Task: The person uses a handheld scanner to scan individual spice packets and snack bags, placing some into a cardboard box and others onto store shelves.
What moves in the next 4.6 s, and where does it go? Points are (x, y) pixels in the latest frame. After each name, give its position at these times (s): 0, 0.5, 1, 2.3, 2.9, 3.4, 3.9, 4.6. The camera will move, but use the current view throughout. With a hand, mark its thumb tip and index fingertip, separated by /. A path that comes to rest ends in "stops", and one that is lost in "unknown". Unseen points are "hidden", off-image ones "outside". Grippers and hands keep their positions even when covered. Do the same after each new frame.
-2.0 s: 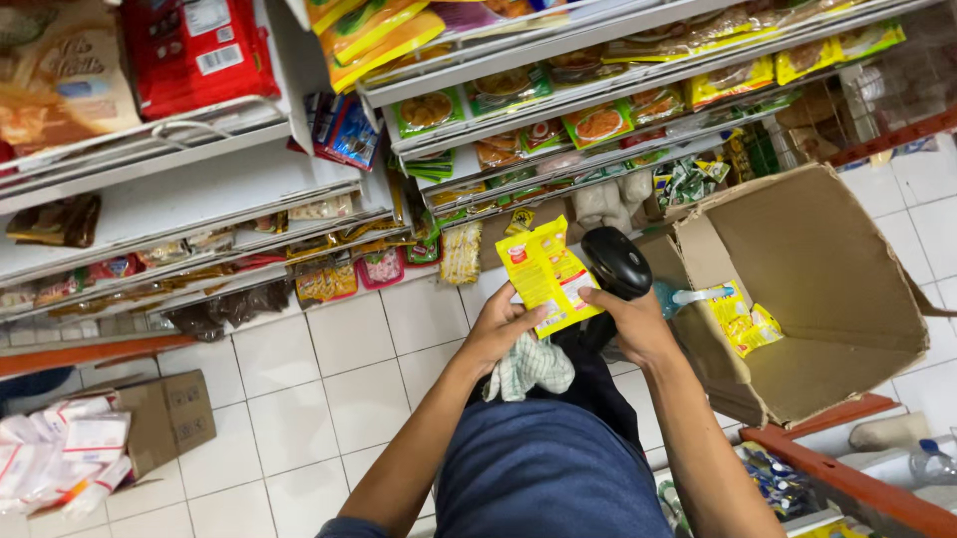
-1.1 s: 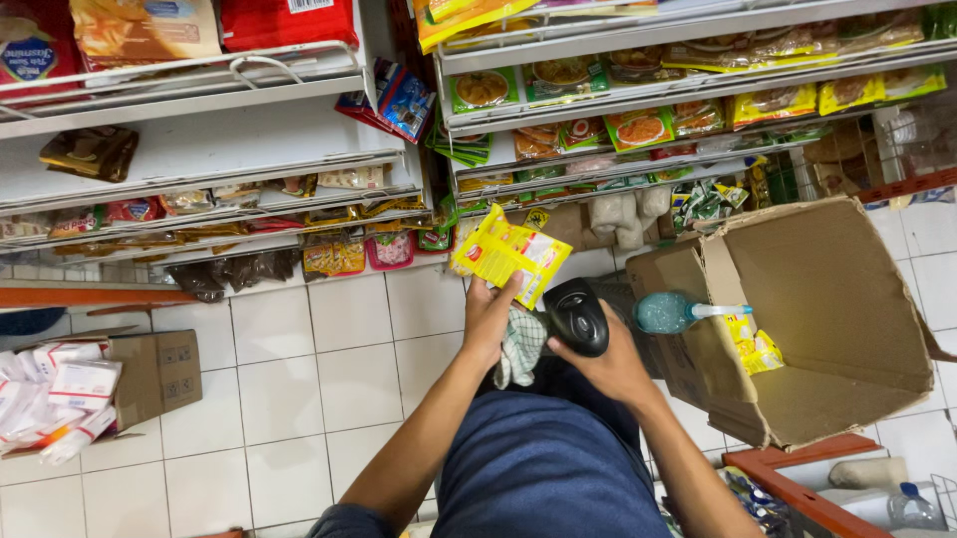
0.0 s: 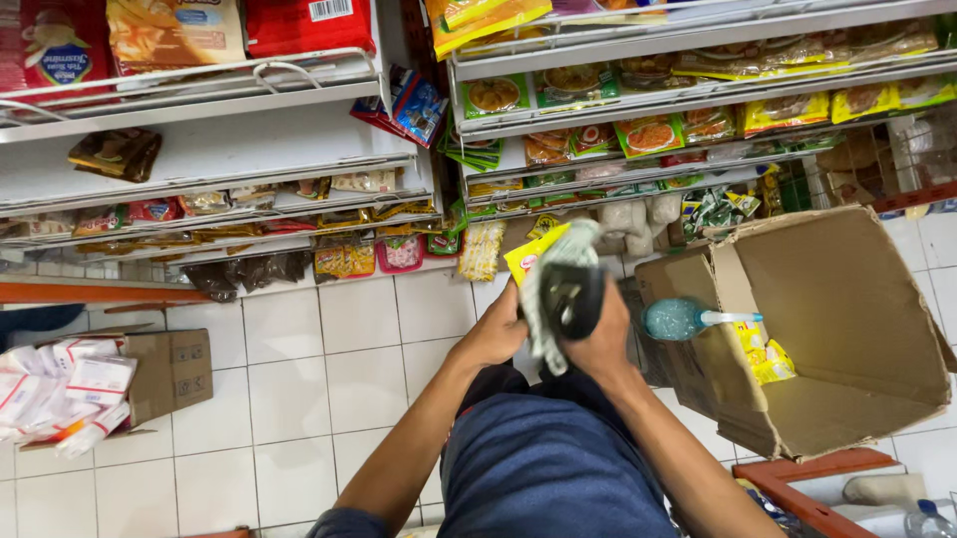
black handheld barcode scanner: (573, 299) (625, 265) (599, 282) (604, 289) (706, 173) outside outside (716, 36)
green and white checked cloth: (547, 299) (593, 335) (552, 301) (586, 327) (536, 273) (467, 82) (436, 2) outside
yellow Sasa seasoning packet: (534, 256) (535, 288) (438, 283) (582, 214) (592, 161) outside outside outside
left hand: (529, 321)/(538, 267) (516, 278)/(522, 252) (446, 265)/(460, 263) (546, 219)/(576, 211) (570, 159)/(575, 132) (482, 20)/outside outside (555, 58)/(562, 32)
right hand: (554, 307)/(573, 278) (578, 288)/(585, 273) (562, 303)/(579, 285) (611, 295)/(619, 253) (642, 206)/(652, 171) outside outside (624, 70)/(662, 3)

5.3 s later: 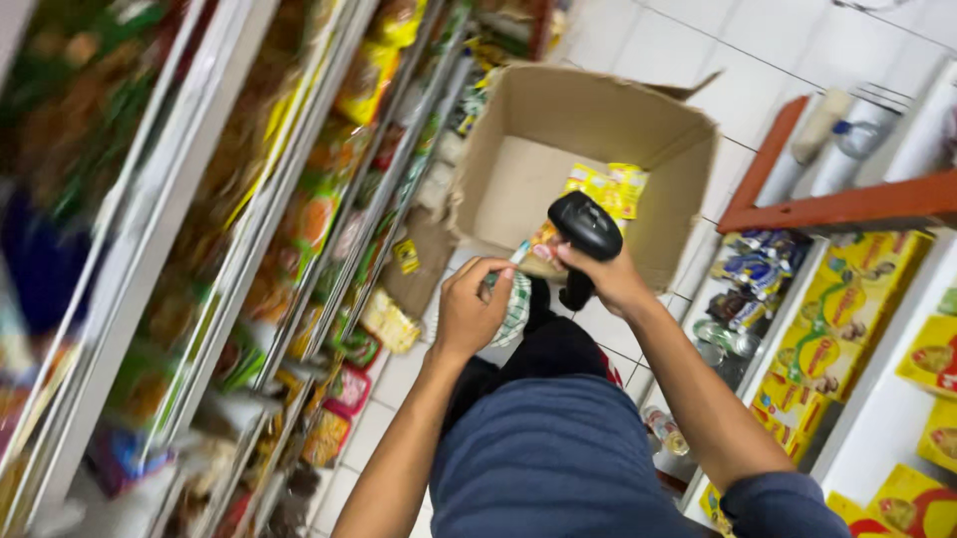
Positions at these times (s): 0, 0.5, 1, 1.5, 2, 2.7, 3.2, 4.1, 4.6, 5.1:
black handheld barcode scanner: (585, 229) (601, 194) (557, 237) (554, 202) (588, 255) (611, 174) (615, 139) (571, 225) (572, 224) (577, 198)
green and white checked cloth: (511, 308) (525, 170) (520, 202) (538, 217) (511, 271) (542, 290) (546, 290) (541, 273) (539, 208) (544, 203)
yellow Sasa seasoning packet: (544, 248) (544, 248) (546, 244) (551, 214) (557, 181) (557, 210) (539, 208) (486, 191) (502, 189) (493, 221)
left hand: (510, 272)/(509, 265) (597, 162)/(596, 158) (571, 189)/(571, 186) (531, 176)/(532, 175) (484, 179)/(534, 203) (555, 227)/(547, 198) (545, 229)/(530, 200) (496, 219)/(469, 196) (513, 220)/(516, 201) (481, 233)/(473, 209)
right hand: (561, 253)/(562, 235) (582, 200)/(582, 204) (545, 245)/(562, 245) (547, 220)/(547, 215) (615, 273)/(565, 236) (579, 206)/(588, 187) (581, 171)/(586, 158) (541, 271)/(543, 236) (559, 237)/(568, 211) (566, 220)/(575, 184)

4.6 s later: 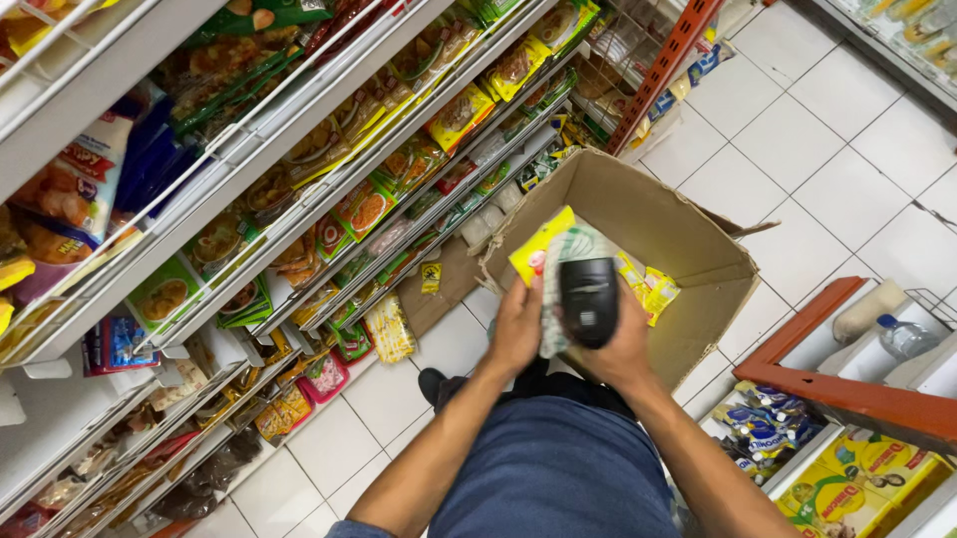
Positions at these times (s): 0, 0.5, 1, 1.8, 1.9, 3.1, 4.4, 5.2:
black handheld barcode scanner: (588, 302) (604, 286) (577, 306) (567, 279) (560, 279) (395, 287) outside outside
green and white checked cloth: (565, 276) (574, 277) (540, 318) (509, 314) (506, 311) (339, 373) outside outside
yellow Sasa seasoning packet: (541, 250) (522, 271) (500, 300) (471, 318) (483, 311) (352, 304) (37, 230) outside
left hand: (540, 279)/(550, 266) (507, 277)/(510, 256) (500, 268)/(512, 259) (466, 284)/(481, 284) (448, 284)/(471, 281) (312, 347)/(300, 329) outside outside
right hand: (572, 309)/(588, 289) (586, 300)/(607, 273) (552, 339)/(554, 303) (550, 306)/(537, 291) (536, 309)/(528, 290) (362, 331)/(359, 308) outside outside

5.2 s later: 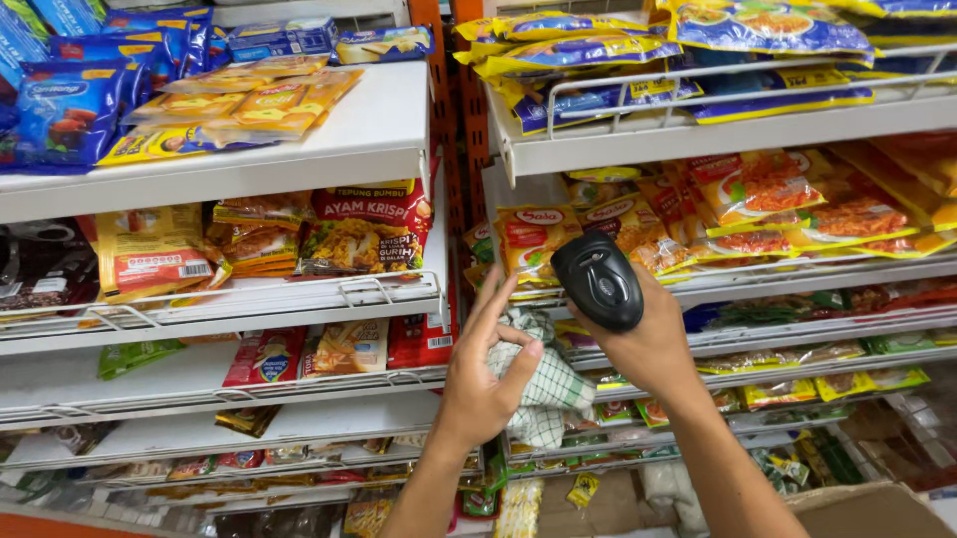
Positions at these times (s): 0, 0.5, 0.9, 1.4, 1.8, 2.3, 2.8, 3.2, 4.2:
black handheld barcode scanner: (598, 281) (695, 436) outside outside outside outside outside outside outside
green and white checked cloth: (541, 383) (644, 463) outside outside outside outside outside outside outside
left hand: (538, 345)/(512, 275) (629, 441)/(630, 426) outside outside outside outside outside outside outside
right hand: (570, 305)/(587, 270) (655, 448)/(669, 424) outside outside outside outside outside outside outside

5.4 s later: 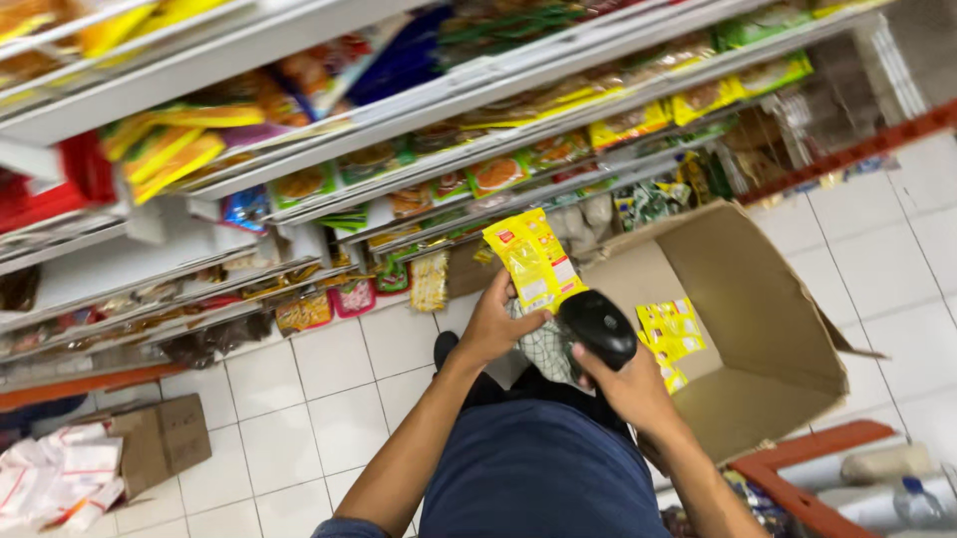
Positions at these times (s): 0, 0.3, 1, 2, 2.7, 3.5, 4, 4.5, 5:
black handheld barcode scanner: (597, 329) (533, 336) (480, 268) (453, 206) (441, 183) (525, 6) outside outside outside
green and white checked cloth: (547, 347) (494, 343) (425, 376) (316, 353) (273, 316) (277, 169) (275, 93) (271, 105) (273, 125)
yellow and red Sasa seasoning packet: (534, 262) (491, 257) (424, 273) (356, 264) (287, 201) outside outside outside outside
left hand: (548, 316)/(536, 264) (513, 310)/(494, 261) (445, 349)/(436, 290) (329, 286)/(326, 264) (272, 258)/(251, 200) (234, 45)/outside outside outside outside
right hand: (575, 352)/(580, 349) (518, 363)/(528, 363) (439, 310)/(457, 276) (412, 243)/(425, 216) (388, 230)/(401, 193) (411, 31)/outside outside outside outside

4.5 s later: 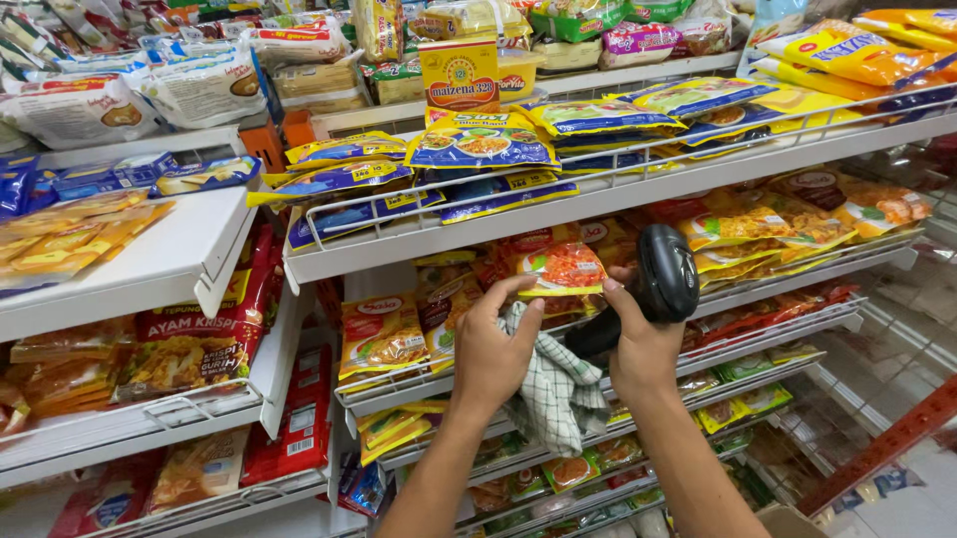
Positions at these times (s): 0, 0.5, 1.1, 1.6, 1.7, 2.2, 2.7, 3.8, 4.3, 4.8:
black handheld barcode scanner: (664, 275) (624, 265) (615, 269) (619, 272) (616, 271) (613, 274) (626, 276) outside outside outside
green and white checked cloth: (550, 380) (548, 390) (549, 382) (547, 382) (546, 381) (549, 384) (551, 385) outside outside outside
yellow and red Sasa seasoning packet: (558, 267) (546, 253) (538, 248) (536, 245) (535, 243) (538, 241) (546, 243) hidden hidden hidden
left hand: (540, 303)/(532, 276) (552, 317)/(525, 256) (543, 311)/(516, 263) (548, 314)/(521, 263) (546, 312)/(517, 261) (545, 308)/(516, 254) (552, 317)/(524, 262) outside outside outside
right hand: (608, 286)/(625, 272) (581, 284)/(594, 263) (573, 290)/(586, 276) (577, 290)/(588, 275) (576, 289)/(586, 276) (575, 291)/(585, 276) (585, 291)/(594, 266) outside outside outside

